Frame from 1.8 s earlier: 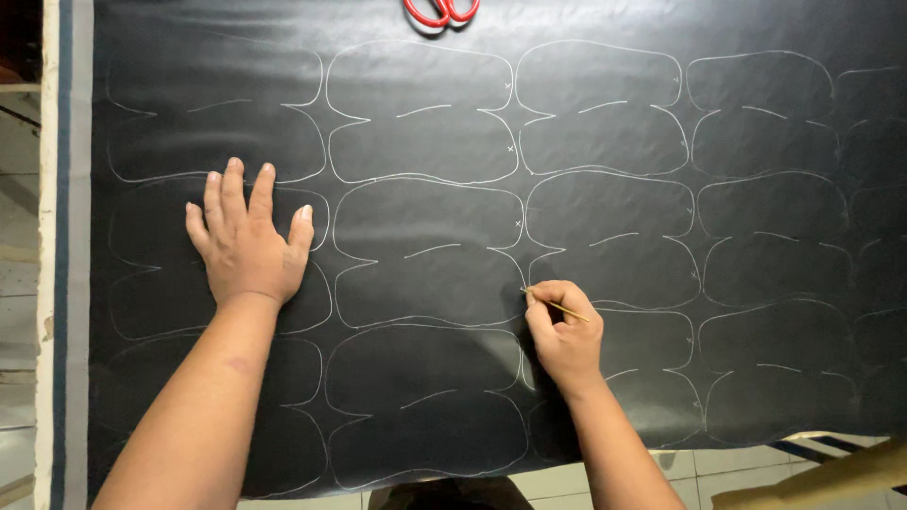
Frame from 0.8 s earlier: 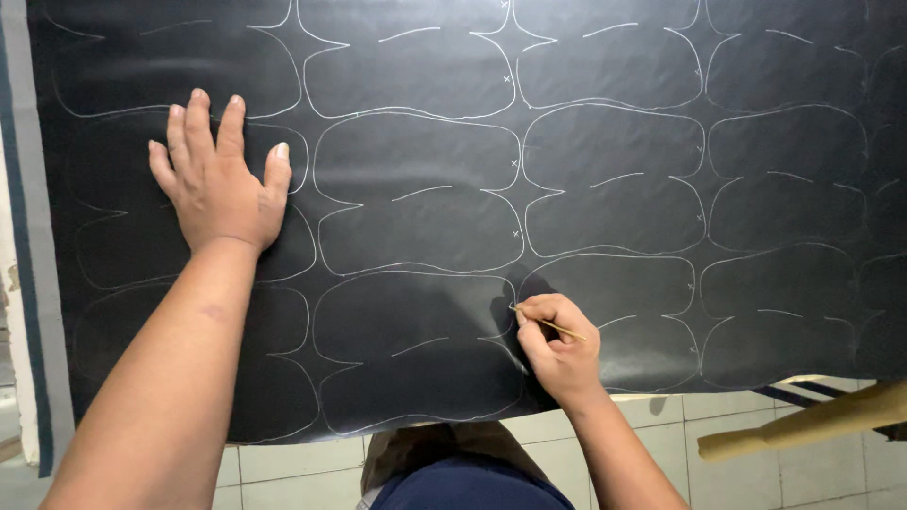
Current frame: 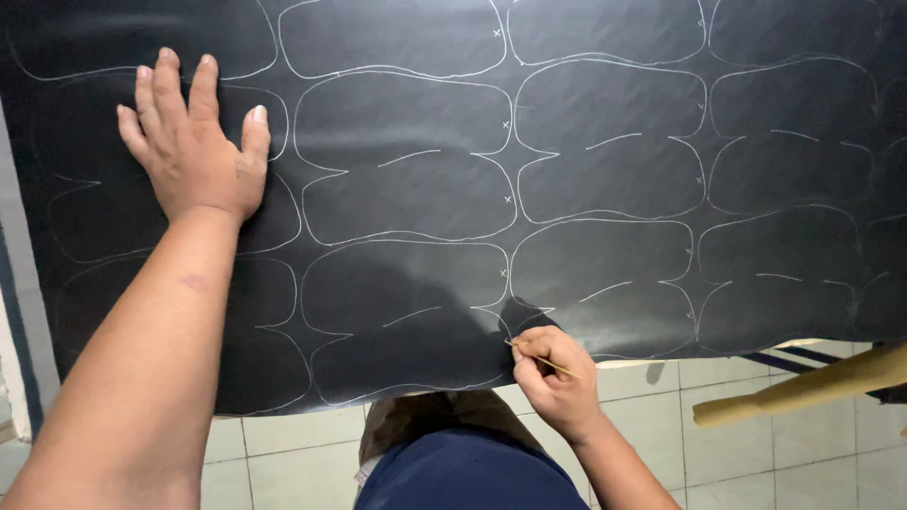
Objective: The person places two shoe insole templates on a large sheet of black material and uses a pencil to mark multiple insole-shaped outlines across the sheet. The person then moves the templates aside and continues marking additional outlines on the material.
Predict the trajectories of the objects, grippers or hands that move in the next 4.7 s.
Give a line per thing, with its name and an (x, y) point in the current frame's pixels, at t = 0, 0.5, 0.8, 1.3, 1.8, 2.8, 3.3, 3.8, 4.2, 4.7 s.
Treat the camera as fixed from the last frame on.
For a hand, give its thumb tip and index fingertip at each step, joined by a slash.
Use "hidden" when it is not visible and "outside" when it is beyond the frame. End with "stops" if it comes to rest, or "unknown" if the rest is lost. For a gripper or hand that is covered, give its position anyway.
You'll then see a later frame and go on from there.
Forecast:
thin yellow marking pencil: (546, 363) (559, 365) (457, 367) (364, 366) (370, 374) (360, 307) (365, 231) (367, 230) (364, 150) (361, 144)
left hand: (260, 116)/(205, 62) (265, 118)/(210, 63) (276, 113)/(215, 55) (195, 152)/(156, 85) (169, 161)/(135, 101) (171, 165)/(136, 104) stops
right hand: (522, 354)/(523, 350) (527, 359)/(531, 354) (428, 367)/(427, 359) (340, 364)/(342, 360) (350, 371)/(349, 366) (339, 303)/(337, 297) (339, 224)/(343, 217) (342, 222)/(344, 215) (334, 143)/(342, 138) (334, 139)/(338, 136)

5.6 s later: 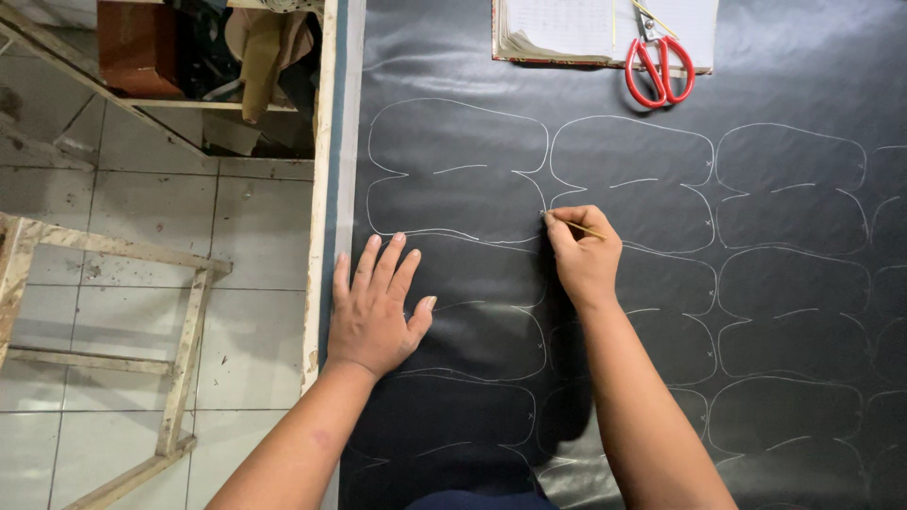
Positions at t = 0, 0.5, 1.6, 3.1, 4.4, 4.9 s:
thin yellow marking pencil: (577, 227) (582, 172) (658, 306) (647, 420) (794, 454) outside
left hand: (429, 301)/(414, 252) (428, 302)/(413, 252) (428, 296)/(412, 248) (515, 466)/(507, 424) (566, 383)/(554, 334) (575, 404)/(562, 355)
right hand: (550, 217)/(554, 218) (556, 159)/(563, 163) (645, 287)/(613, 283) (626, 480)/(637, 397) (778, 447)/(786, 435) (880, 462)/(904, 471)

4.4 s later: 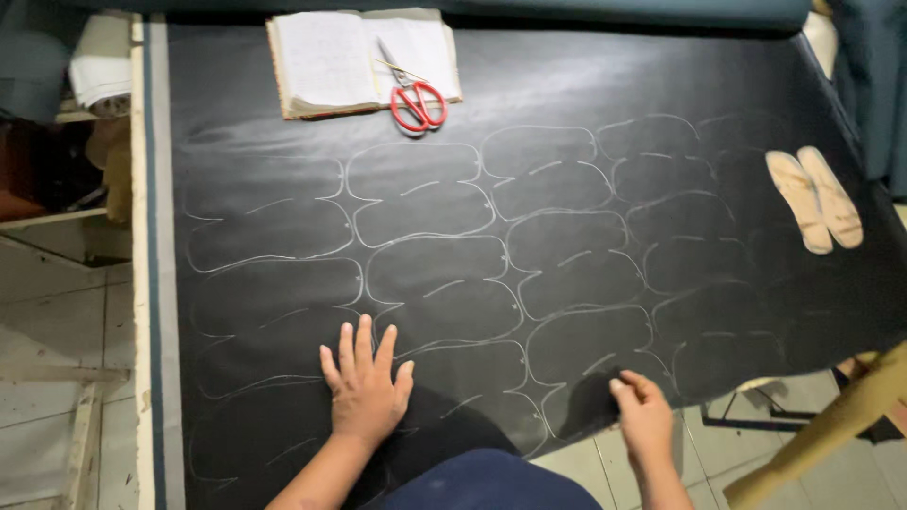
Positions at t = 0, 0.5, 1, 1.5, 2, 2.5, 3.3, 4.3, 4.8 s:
thin yellow marking pencil: (628, 382) (721, 387) (753, 368) (785, 349) (748, 382) (741, 415) (853, 335) (786, 281) (695, 260)
large black material sheet: (496, 241) (496, 241) (507, 230) (507, 227) (516, 250) (513, 283) (521, 284) (522, 263) (522, 263)
joined pair of tan insole templates: (813, 198) (813, 198) (813, 198) (813, 198) (813, 198) (813, 198) (813, 198) (787, 225) (581, 154)
left hand: (410, 367)/(389, 327) (426, 385)/(403, 344) (455, 481)/(446, 403) (411, 469)/(421, 433) (402, 502)/(413, 475) outside outside/(413, 497) (427, 463)/(412, 444) (438, 379)/(409, 344)
right hand: (613, 380)/(621, 370) (686, 368)/(708, 371) (730, 349)/(727, 358) (755, 338)/(763, 352) (722, 372)/(729, 384) (715, 405)/(722, 417) (828, 314)/(848, 314) (748, 259)/(755, 256) (673, 259)/(682, 242)

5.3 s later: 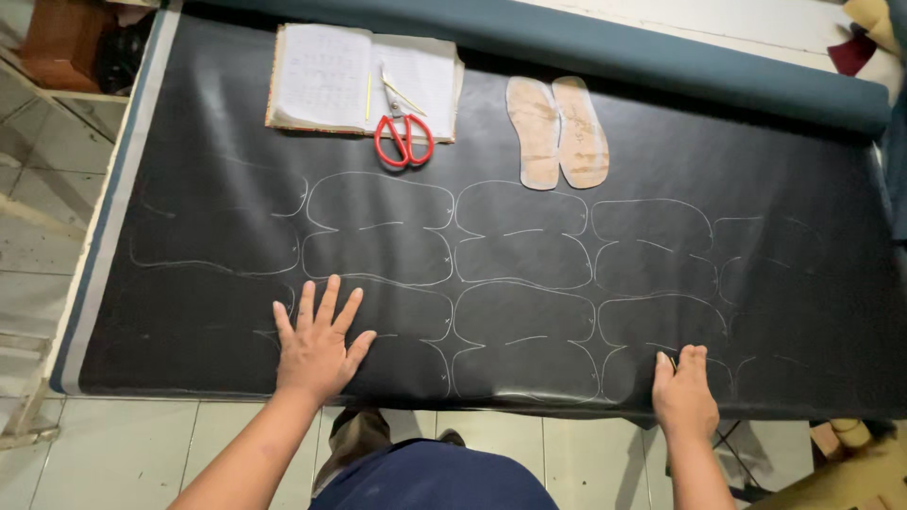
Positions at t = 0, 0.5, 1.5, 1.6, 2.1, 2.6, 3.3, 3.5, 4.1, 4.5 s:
thin yellow marking pencil: (672, 361) (668, 314) (645, 303) (643, 302) (569, 246) (489, 185) (481, 185) (482, 184) (495, 184) (516, 144)
large black material sheet: (489, 248) (486, 239) (460, 204) (459, 202) (375, 165) stops
left hand: (371, 335)/(357, 288) (377, 311)/(361, 270) (375, 307)/(364, 262) (375, 305)/(364, 261) (342, 233)/(329, 204) (347, 205)/(339, 164) (340, 201)/(323, 157) (337, 196)/(323, 155) (349, 192)/(334, 152) (345, 195)/(332, 156)
right hand: (663, 357)/(692, 347) (656, 309)/(675, 298) (638, 300)/(656, 286) (637, 301)/(655, 286) (535, 235)/(544, 222) (475, 192)/(489, 169) (471, 192)/(483, 169) (472, 191)/(483, 168) (485, 190)/(495, 169) (505, 148)/(512, 140)

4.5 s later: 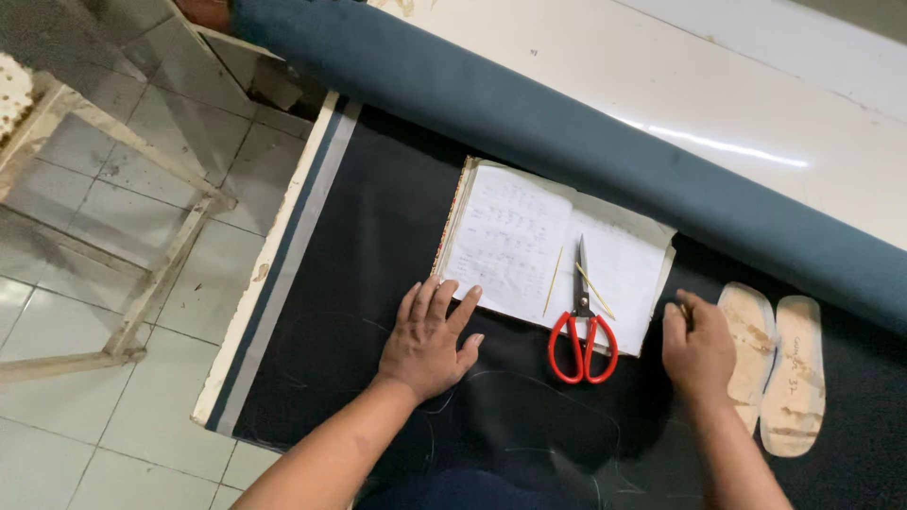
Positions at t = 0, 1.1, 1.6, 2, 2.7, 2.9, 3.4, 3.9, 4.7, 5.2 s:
thin yellow marking pencil: (685, 309) (752, 129) (686, 253) (629, 361) (713, 404) hidden hidden hidden (784, 449) (684, 363)
joined pair of tan insole templates: (772, 368) (772, 368) (772, 368) (772, 368) (772, 368) (764, 364) (761, 360) (758, 361) (732, 376) (705, 345)
open notebook: (556, 254) (556, 254) (556, 254) (556, 254) (556, 254) (556, 254) (556, 254) (556, 254) (574, 182) (602, 128)
red-handled scissors: (582, 326) (582, 326) (582, 326) (582, 326) (582, 326) (582, 326) (582, 326) (582, 326) (607, 249) (630, 191)
blue-gray roll of material: (581, 153) (677, 81) (725, 81) stops
left hand: (479, 339)/(476, 289) (472, 353)/(470, 302) (475, 342)/(472, 291) (475, 317)/(476, 280) (477, 305)/(468, 283) (476, 305)/(465, 278) (475, 305)/(468, 261) (472, 303)/(466, 259) (520, 245)/(514, 197) (525, 187)/(524, 139)
right hand: (671, 311)/(679, 298) (721, 132)/(765, 114) (638, 313)/(641, 295) (618, 361)/(635, 340) (695, 393)/(721, 390) (758, 416)/(793, 437) (755, 409)/(808, 430) (748, 409)/(803, 426) (735, 429)/(760, 444) (726, 414)/(723, 415)

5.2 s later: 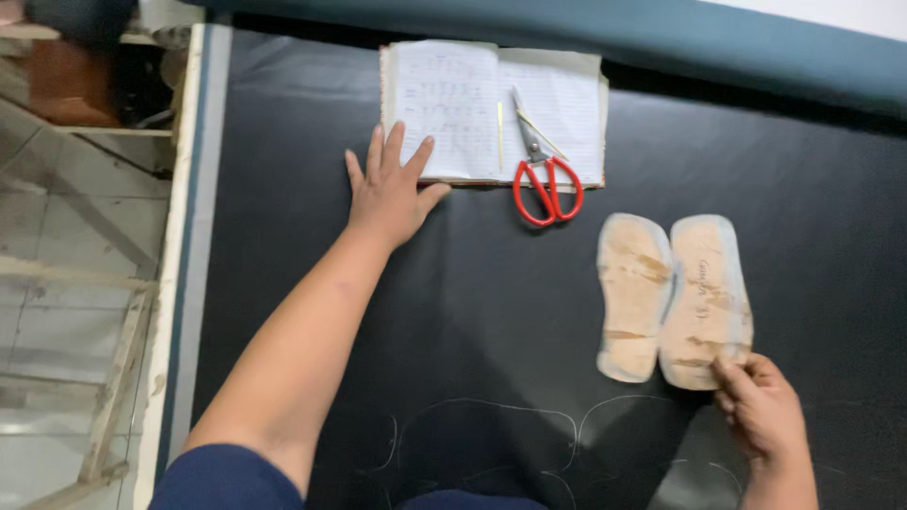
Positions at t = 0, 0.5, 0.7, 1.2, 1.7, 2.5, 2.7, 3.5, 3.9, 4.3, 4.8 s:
thin yellow marking pencil: (659, 324) (511, 263) (482, 269) (449, 311) (436, 319) (391, 386) (406, 371) (456, 324) (454, 329) (453, 336) (452, 340)
joined pair of tan insole templates: (673, 300) (402, 305) (356, 293) (355, 286) (353, 304) (300, 260) (325, 287) (335, 288) stops
left hand: (442, 196)/(427, 146) (289, 373)/(257, 336) (288, 364)/(256, 332) (275, 347)/(255, 316) (291, 360)/(256, 317) (307, 346)/(316, 346) (365, 361)/(376, 366) (261, 341)/(253, 317) (261, 343)/(251, 318) stops
right hand: (716, 360)/(715, 361) (484, 280)/(492, 264) (454, 291)/(468, 261) (434, 340)/(447, 296) (415, 336)/(434, 311) (376, 392)/(391, 350) (402, 360)/(405, 348) (433, 323)/(442, 310) (431, 330)/(440, 309) (426, 339)/(439, 313) (426, 345)/(440, 315)

